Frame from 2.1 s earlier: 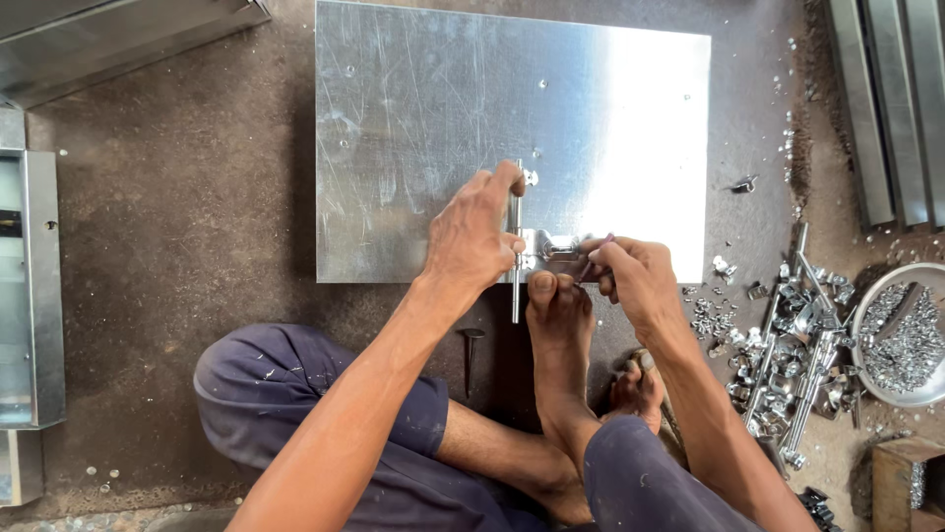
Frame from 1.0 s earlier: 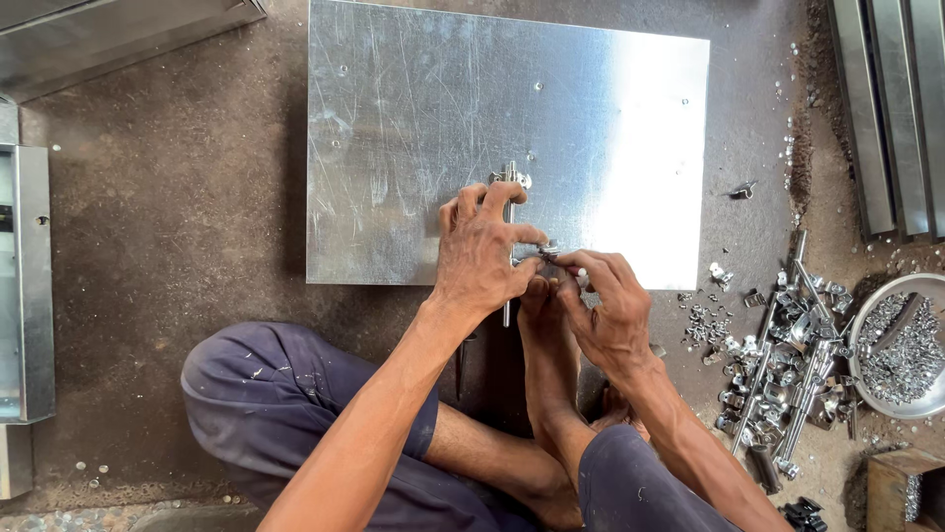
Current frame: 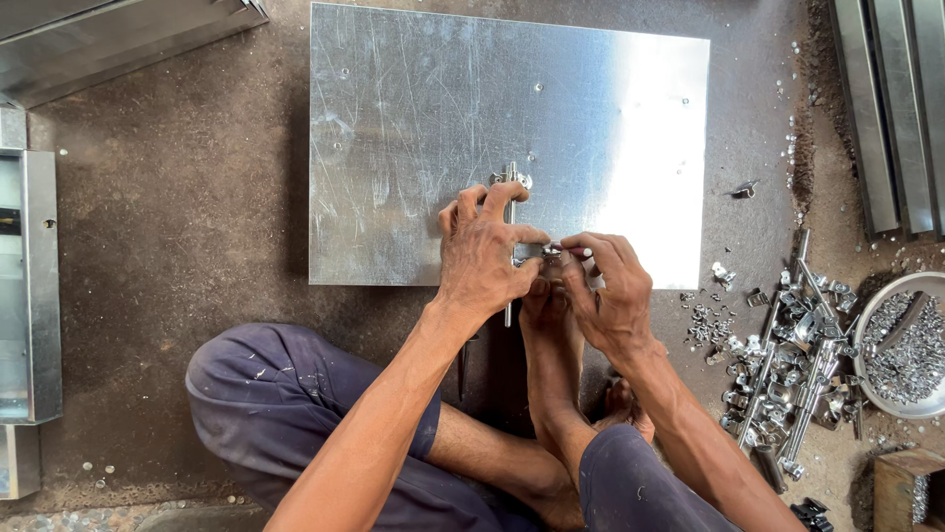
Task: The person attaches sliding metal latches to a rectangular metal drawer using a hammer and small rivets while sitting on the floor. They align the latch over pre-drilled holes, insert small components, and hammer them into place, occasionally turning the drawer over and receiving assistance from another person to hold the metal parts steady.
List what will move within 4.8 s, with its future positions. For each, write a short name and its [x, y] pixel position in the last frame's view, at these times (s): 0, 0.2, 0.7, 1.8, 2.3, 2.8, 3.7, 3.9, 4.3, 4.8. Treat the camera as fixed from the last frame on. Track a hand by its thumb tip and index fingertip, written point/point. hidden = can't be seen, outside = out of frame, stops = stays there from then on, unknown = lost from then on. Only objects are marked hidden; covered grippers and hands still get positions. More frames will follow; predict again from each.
rectangular metal drawer: [506, 151] [506, 151] [506, 151] [553, 181] [541, 172] [540, 170] [555, 174] stops
sliding latch bolt with hasp: [511, 248] [514, 247] [483, 282] [410, 368] [410, 368] [410, 368] hidden hidden hidden hidden
wooden-handled hammer: [672, 438] [672, 438] [672, 438] [672, 438] [672, 438] [672, 438] [653, 362] [677, 355] [649, 348] [646, 346]
flat-headed steel punch: [462, 369] [462, 369] [462, 369] [462, 369] [462, 369] [462, 369] [533, 249] stops
red pencil: [576, 256] [603, 269] [579, 276] [605, 324] stops
small metal latch keeper: [551, 253] [554, 254] [554, 257] [658, 319] stops
left hand: [541, 267]/[545, 247] [539, 274]/[545, 245] [495, 336]/[527, 286] [475, 282]/[483, 284] [471, 302]/[478, 297] [505, 349]/[490, 340] [551, 274]/[555, 261] [553, 272]/[559, 259] [559, 270]/[561, 259] [566, 272]/[574, 266]
right hand: [566, 257]/[569, 241] [604, 272]/[607, 264] [580, 291]/[591, 276] [749, 277]/[756, 292] [703, 276]/[698, 284] [704, 284]/[696, 282] [700, 461]/[700, 413] [713, 450]/[713, 401] [699, 442]/[696, 399] [699, 431]/[696, 393]

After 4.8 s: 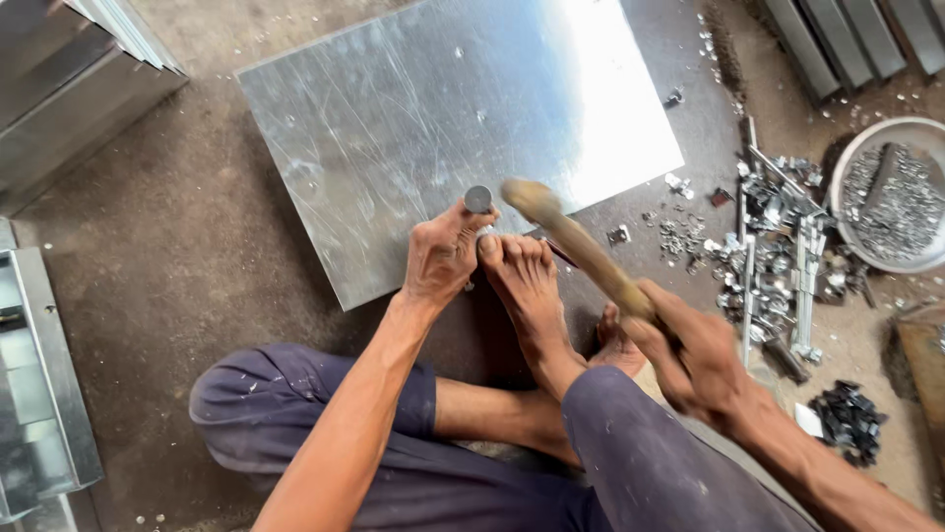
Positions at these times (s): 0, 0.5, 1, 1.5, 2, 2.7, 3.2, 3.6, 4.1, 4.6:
rectangular metal drawer: [462, 123] [462, 123] [462, 123] [462, 123] [462, 123] [462, 123] [462, 123] [442, 128] [453, 138] [453, 138]
wooden-handled hammer: [591, 259] [609, 265] [604, 269] [626, 250] [626, 220] [686, 251] [652, 228] [705, 80] [520, 218] [497, 207]
flat-headed steel punch: [477, 204] [499, 198] [501, 198] [526, 161] [528, 148] [546, 168] [489, 169] [263, 219] [313, 163] [393, 135]
left hand: [480, 208]/[485, 200] [501, 207]/[502, 189] [507, 207]/[506, 196] [528, 177]/[524, 158] [530, 163]/[531, 152] [544, 183]/[535, 175] [472, 174]/[489, 169] [295, 227]/[297, 231] [357, 170]/[358, 160] [429, 150]/[426, 136]
right hand: [631, 313]/[623, 280] [644, 332]/[646, 289] [642, 328]/[634, 291] [647, 313]/[650, 278] [656, 286]/[657, 253] [686, 301]/[690, 282] [670, 282]/[671, 279] [649, 164]/[674, 161] [561, 270]/[557, 233] [547, 266]/[547, 228]

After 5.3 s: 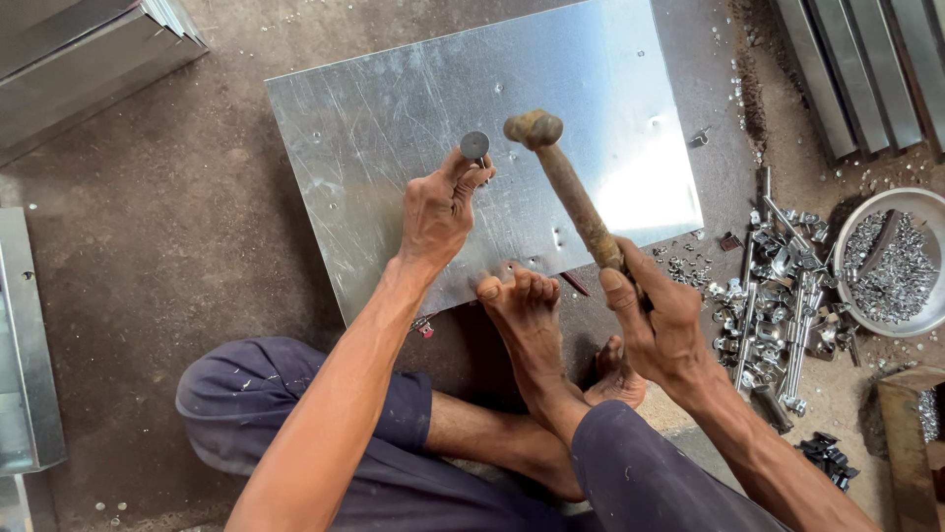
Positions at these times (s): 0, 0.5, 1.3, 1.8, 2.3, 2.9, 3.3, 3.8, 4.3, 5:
rectangular metal drawer: [489, 154] [489, 154] [489, 154] [489, 154] [489, 154] [513, 163] [477, 117] stops
sliding latch bolt with hasp: [424, 322] [424, 322] [424, 322] [424, 322] [424, 322] [424, 322] [424, 322] [451, 335] [432, 321] [392, 333]
wooden-handled hammer: [576, 202] [568, 214] [619, 202] [626, 187] [674, 313] [650, 369] stops
flat-headed steel punch: [475, 151] [483, 148] [498, 128] [527, 143] [473, 221] [495, 406] stops
small metal latch bracket: hidden hidden hidden hidden hidden hidden [464, 313] [473, 307] [411, 321] [509, 291]
left hand: [484, 168]/[483, 156] [488, 167]/[488, 155] [513, 153]/[513, 142] [522, 160]/[523, 145] [484, 230]/[483, 243] [440, 313]/[441, 297] [458, 373]/[430, 305] [414, 350]/[414, 318] [411, 346]/[399, 318] [510, 321]/[508, 296]
right hand: [609, 284]/[607, 240] [595, 284]/[590, 252] [634, 288]/[624, 260] [645, 266]/[625, 253] [695, 372]/[684, 343] [637, 272]/[629, 247] [718, 266]/[717, 249] [700, 255]/[710, 253] [698, 213]/[701, 210] [532, 313]/[530, 301]

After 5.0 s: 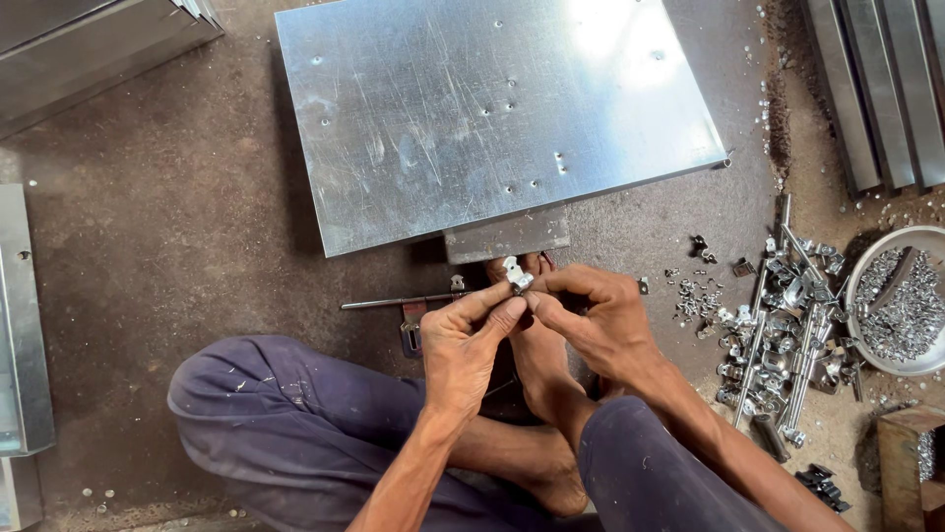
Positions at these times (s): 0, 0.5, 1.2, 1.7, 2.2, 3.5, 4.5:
rectangular metal drawer: [495, 100] [495, 100] [495, 100] outside [478, 147] [421, 143] [432, 107]
wooden-handled hammer: [659, 350] [659, 350] [659, 350] [659, 350] [659, 350] [659, 350] [582, 295]
small metal latch bracket: [517, 275] [531, 282] [526, 179] hidden hidden hidden hidden
left hand: [517, 302]/[516, 278] [520, 305]/[520, 284] [517, 177]/[517, 166] [474, 267]/[480, 200] [520, 219]/[529, 218] [484, 260]/[480, 249] [483, 246]/[469, 231]
right hand: [538, 297]/[537, 286] [541, 283]/[539, 269] [545, 177]/[536, 158] [618, 103]/[643, 97] [534, 191]/[526, 202] [591, 217]/[599, 210] [626, 350]/[615, 339]

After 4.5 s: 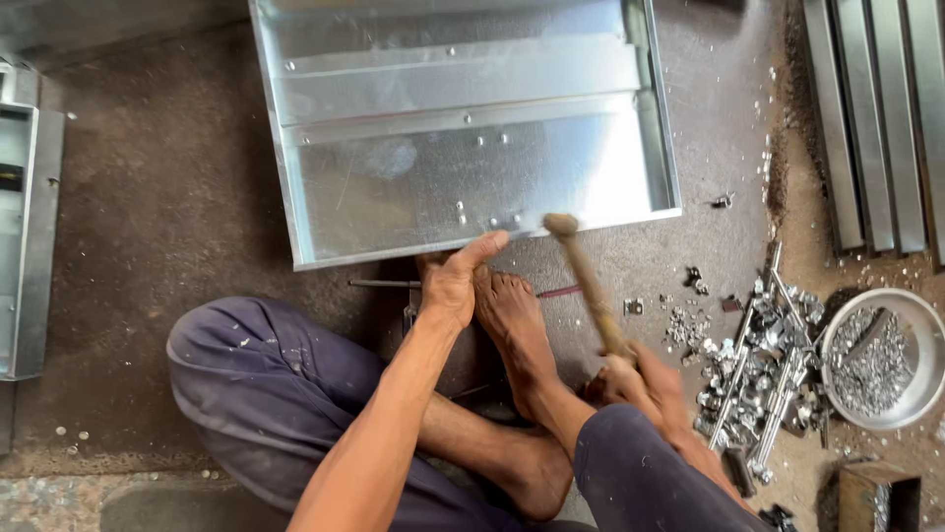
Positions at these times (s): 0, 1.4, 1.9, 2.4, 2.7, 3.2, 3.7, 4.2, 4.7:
rectangular metal drawer: [470, 106] [513, 120] [553, 82] [578, 95] [587, 115] [593, 97] [640, 71] stops
wooden-handled hammer: [594, 299] [711, 185] [752, 135] [692, 224] [742, 227] [927, 305] [755, 355] [940, 349] [940, 349]
small metal latch keeper: [632, 306] [632, 306] [632, 306] [632, 306] [632, 306] [632, 306] [638, 297] [598, 294] [596, 291]
left hand: [498, 246]/[486, 230] [478, 221]/[490, 222] [535, 234]/[520, 223] [527, 230]/[507, 204] [528, 236]/[507, 210] [524, 233]/[493, 200] [654, 295]/[662, 278] [619, 292]/[624, 268] [623, 293]/[618, 283]
right hand: [623, 367]/[613, 355] [627, 266]/[639, 277] [625, 244]/[661, 246] [634, 318]/[619, 334] [650, 323]/[637, 343] [671, 352]/[665, 352] [695, 423]/[711, 422] [712, 318]/[721, 315] [726, 313]/[732, 304]

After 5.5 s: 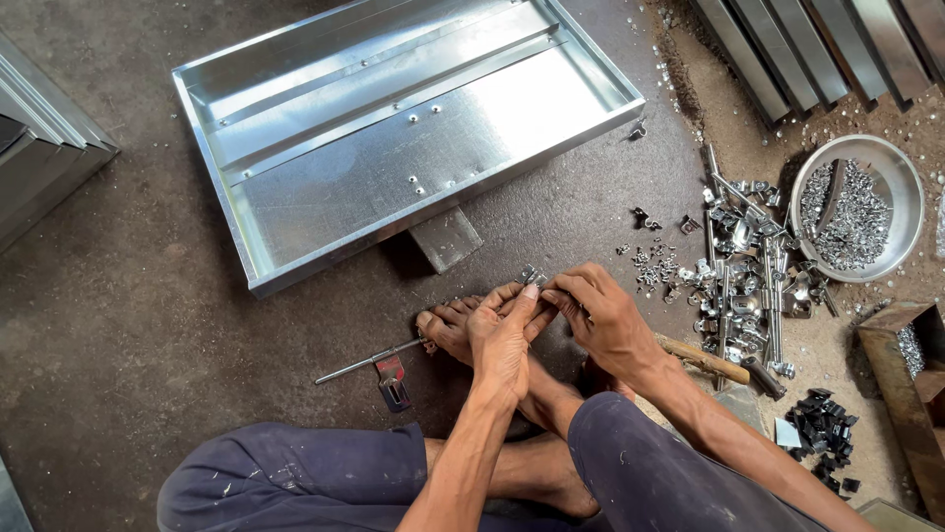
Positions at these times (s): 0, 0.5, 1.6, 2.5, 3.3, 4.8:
rectangular metal drawer: [402, 118] [402, 118] [450, 122] [369, 4] [422, 99] [391, 171]
small metal latch keeper: [533, 276] [530, 277] [485, 258] [331, 46] hidden hidden
left hand: [530, 290]/[526, 287] [527, 291]/[526, 286] [407, 156]/[420, 121] [321, 39]/outside [360, 150]/[364, 117] [453, 310]/[453, 295]
right hand: [552, 299]/[553, 283] [545, 294]/[545, 286] [500, 261]/[492, 234] [339, 55]/[336, 31] [446, 122]/[409, 137] [547, 277]/[569, 250]

